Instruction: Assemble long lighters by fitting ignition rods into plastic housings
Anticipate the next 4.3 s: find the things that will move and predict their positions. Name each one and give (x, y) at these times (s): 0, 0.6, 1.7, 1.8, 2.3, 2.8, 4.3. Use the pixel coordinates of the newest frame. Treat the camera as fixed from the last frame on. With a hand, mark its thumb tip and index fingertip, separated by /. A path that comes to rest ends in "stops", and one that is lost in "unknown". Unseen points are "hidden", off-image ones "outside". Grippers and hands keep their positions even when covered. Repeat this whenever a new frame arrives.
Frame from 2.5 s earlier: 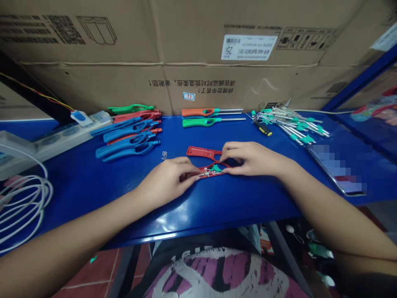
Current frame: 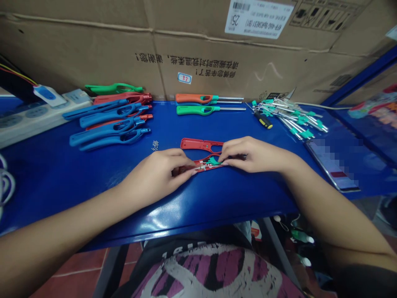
red lighter housing cover half: (201, 145) (201, 145) (203, 145) (207, 144) (204, 150) (205, 163) (201, 157)
left hand: (195, 171)/(198, 169) (195, 170)/(197, 170) (193, 169)/(195, 169) (191, 165)/(195, 164) (190, 161)/(197, 147) (195, 171)/(198, 162) (198, 167)/(201, 152)
right hand: (225, 164)/(219, 167) (223, 163)/(220, 168) (228, 153)/(223, 152) (228, 153)/(227, 152) (224, 144)/(219, 143) (221, 169)/(214, 156) (218, 153)/(219, 157)

